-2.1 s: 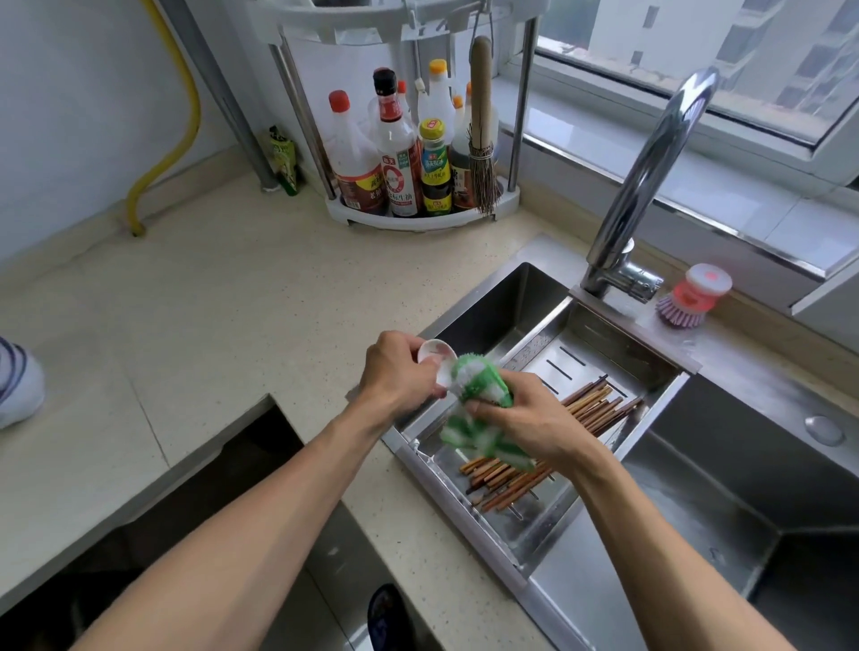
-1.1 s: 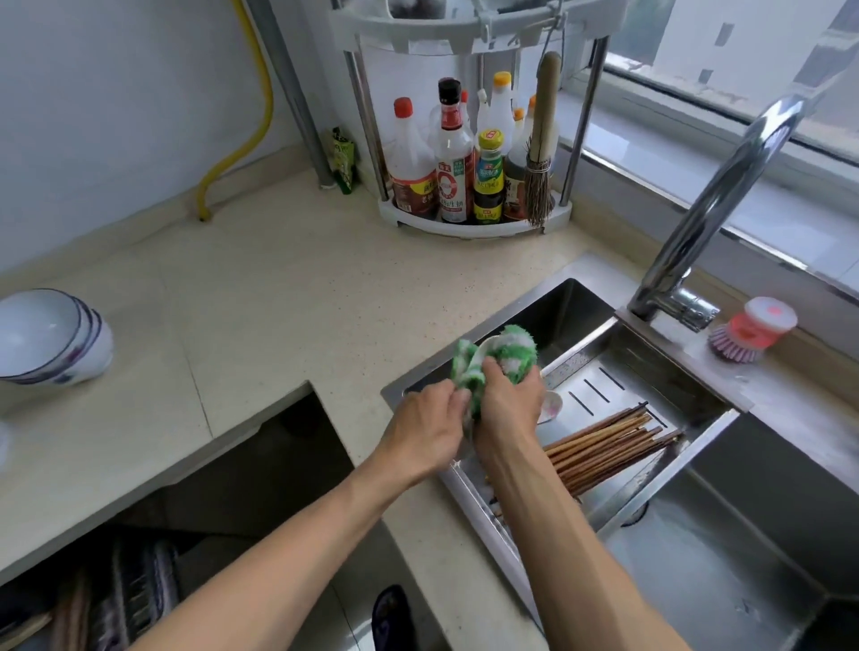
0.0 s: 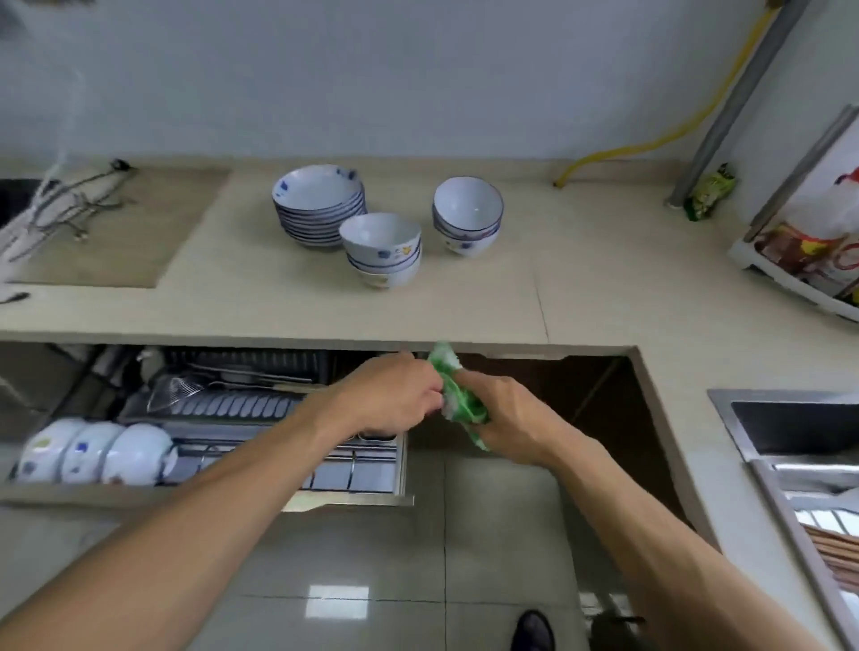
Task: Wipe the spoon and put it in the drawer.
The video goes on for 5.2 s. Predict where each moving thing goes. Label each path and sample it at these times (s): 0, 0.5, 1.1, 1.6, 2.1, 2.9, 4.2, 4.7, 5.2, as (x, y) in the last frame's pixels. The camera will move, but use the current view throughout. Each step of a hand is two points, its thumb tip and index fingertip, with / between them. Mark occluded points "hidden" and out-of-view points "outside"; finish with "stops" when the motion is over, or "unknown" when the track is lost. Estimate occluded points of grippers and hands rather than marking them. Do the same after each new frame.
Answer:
green and white striped cloth: (456, 392) (244, 364) (145, 397) (156, 398) (153, 406) (365, 373) outside outside outside
white ceramic soup spoon: hidden (198, 366) (79, 379) (131, 380) (138, 380) (138, 380) hidden hidden hidden
white ceramic soup spoon: (852, 500) (852, 500) (852, 500) (852, 500) (852, 500) (852, 500) (852, 500) outside hidden
left hand: (442, 393)/(420, 415) (176, 367)/(177, 403) (77, 396)/(80, 405) (133, 390)/(134, 400) (124, 398)/(118, 405) (310, 387)/(324, 347) (832, 496)/(837, 498) outside/(851, 508) outside
right hand: (461, 417)/(443, 381) (239, 361)/(245, 360) (138, 386)/(138, 387) (148, 388)/(156, 387) (146, 394)/(158, 392) (360, 396)/(375, 360) outside outside outside

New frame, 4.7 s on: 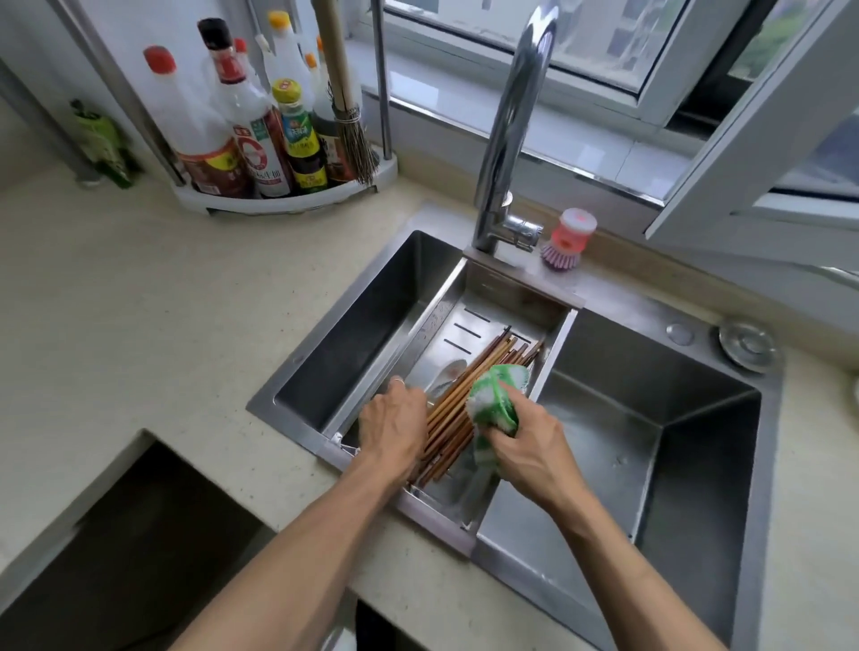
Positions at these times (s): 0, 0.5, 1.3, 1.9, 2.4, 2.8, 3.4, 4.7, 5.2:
green and white striped cloth: (494, 403) (431, 377) (434, 342) (452, 326) (449, 339) (441, 328) (440, 364) (438, 377) (454, 405)
white ceramic soup spoon: (446, 378) hidden hidden (424, 346) (446, 323) (432, 317) (413, 407) (415, 320) (410, 326)
left hand: (415, 391)/(414, 403) (411, 378)/(392, 383) (402, 345)/(404, 382) (403, 356)/(407, 389) (418, 341)/(423, 379) (416, 340)/(422, 378) (401, 312)/(407, 335) (413, 312)/(418, 316) (383, 296)/(394, 297)
right hand: (488, 422)/(476, 382) (437, 383)/(429, 373) (416, 344)/(419, 335) (442, 329)/(442, 301) (428, 339)/(430, 335) (421, 325)/(415, 325) (417, 366)/(414, 373) (436, 343)/(436, 366) (454, 374)/(448, 388)

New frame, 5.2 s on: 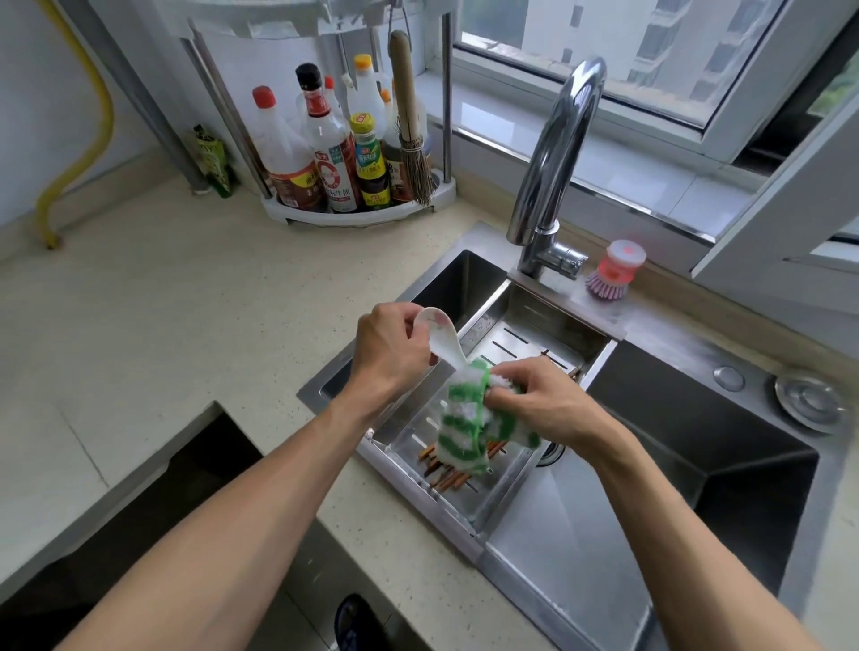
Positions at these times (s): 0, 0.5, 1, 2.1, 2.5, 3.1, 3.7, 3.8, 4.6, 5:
green and white striped cloth: (472, 416) (493, 374) (461, 386) (463, 338) (461, 359) (341, 429) outside outside outside outside
white ceramic soup spoon: (443, 340) (440, 338) (438, 323) (452, 390) (446, 360) (207, 570) outside outside outside outside
left hand: (420, 310)/(431, 311) (417, 305)/(424, 303) (419, 307)/(429, 302) (432, 325)/(444, 355) (435, 362)/(435, 395) (317, 429)/(294, 456) outside outside outside outside
right hand: (476, 388)/(469, 400) (483, 351)/(478, 356) (449, 369)/(446, 352) (452, 341)/(460, 319) (454, 361)/(470, 333) (342, 431)/(311, 412) outside outside outside outside

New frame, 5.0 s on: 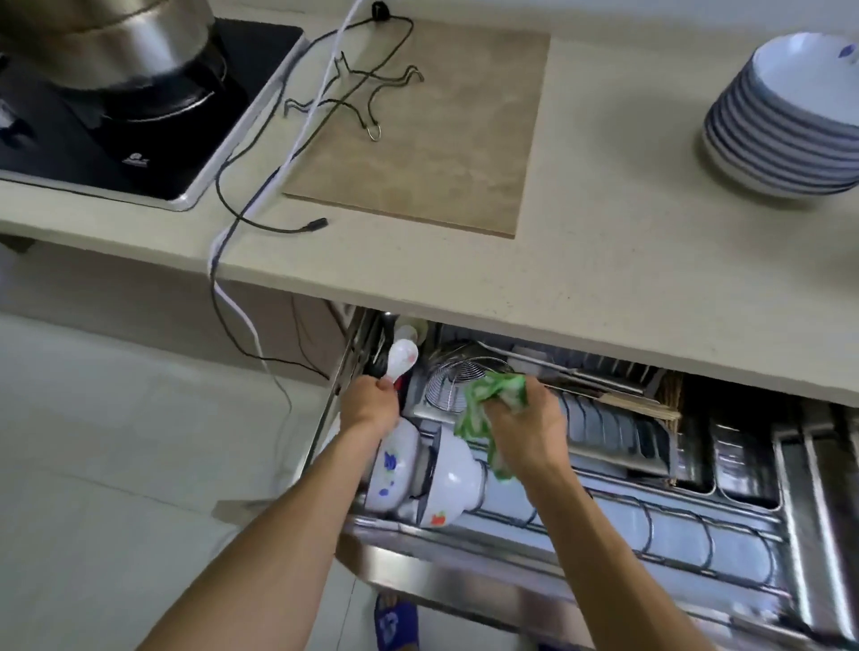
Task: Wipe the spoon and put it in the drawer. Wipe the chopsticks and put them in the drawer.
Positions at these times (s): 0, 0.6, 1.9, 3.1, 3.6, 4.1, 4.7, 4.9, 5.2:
green and white striped cloth: (490, 413) (477, 410) hidden hidden hidden hidden outside outside outside
left hand: (381, 376)/(388, 399) (405, 371)/(396, 377) unknown
right hand: (500, 402)/(495, 397) (473, 394)/(495, 386) unknown

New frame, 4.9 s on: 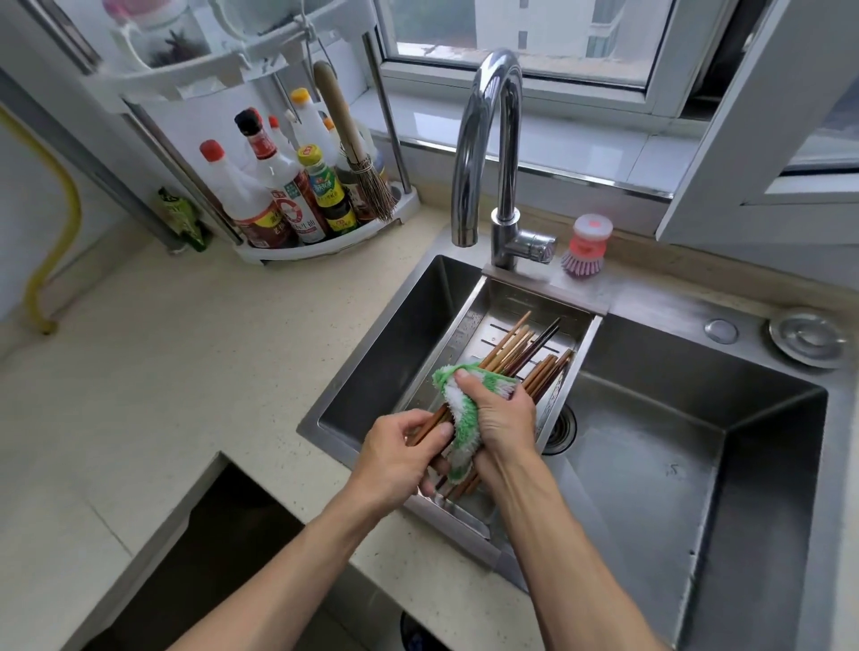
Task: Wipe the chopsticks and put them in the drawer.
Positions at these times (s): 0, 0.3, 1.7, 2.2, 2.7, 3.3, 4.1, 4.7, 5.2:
green and white striped cloth: (467, 407) (448, 422) (493, 390) (450, 393) (489, 379) (444, 396) (465, 391) (431, 405) (452, 386)
bunch of wooden chopsticks: (481, 384) (471, 401) (446, 426) (439, 391) (434, 404) (428, 395) (428, 410) (415, 400) (411, 408)
left hand: (450, 421)/(453, 424) (443, 430)/(440, 464) (428, 442)/(430, 478) (424, 406)/(412, 445) (410, 424)/(399, 461) (417, 407)/(404, 450) (419, 412)/(410, 458) (407, 406)/(391, 451) (407, 412)/(403, 459)
right hand: (446, 377)/(473, 374) (431, 395)/(436, 395) (478, 361)/(479, 373) (459, 355)/(450, 371) (487, 343)/(482, 358) (443, 363)/(437, 375) (459, 354)/(463, 365) (442, 367)/(430, 387) (442, 354)/(443, 362)

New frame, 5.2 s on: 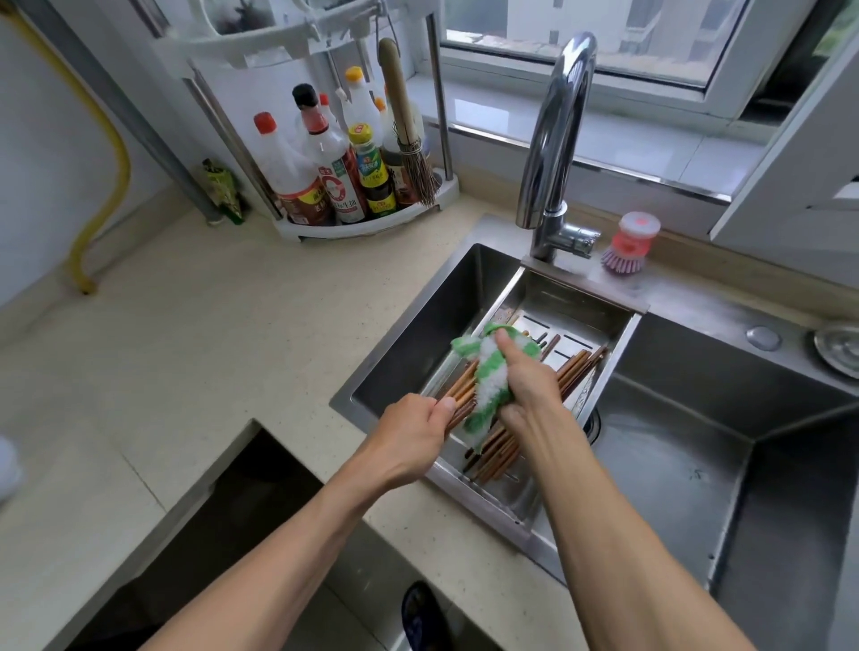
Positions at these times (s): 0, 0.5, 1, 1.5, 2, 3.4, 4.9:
green and white striped cloth: (491, 370) (500, 444) (497, 434) (540, 354) (461, 406) (449, 383) (478, 386)
bunch of wooden chopsticks: (474, 380) (498, 431) (479, 423) (433, 390) (453, 346) (465, 358) (471, 383)
left hand: (452, 391)/(445, 436) (433, 343)/(419, 353) (463, 419)/(436, 437) (396, 395)/(377, 424) (423, 375)/(424, 408) (427, 397)/(429, 417) (443, 398)/(428, 440)
right hand: (485, 338)/(484, 347) (466, 440)/(470, 439) (477, 450)/(474, 437) (536, 377)/(538, 334) (483, 376)/(450, 371) (442, 363)/(437, 355) (488, 332)/(471, 345)

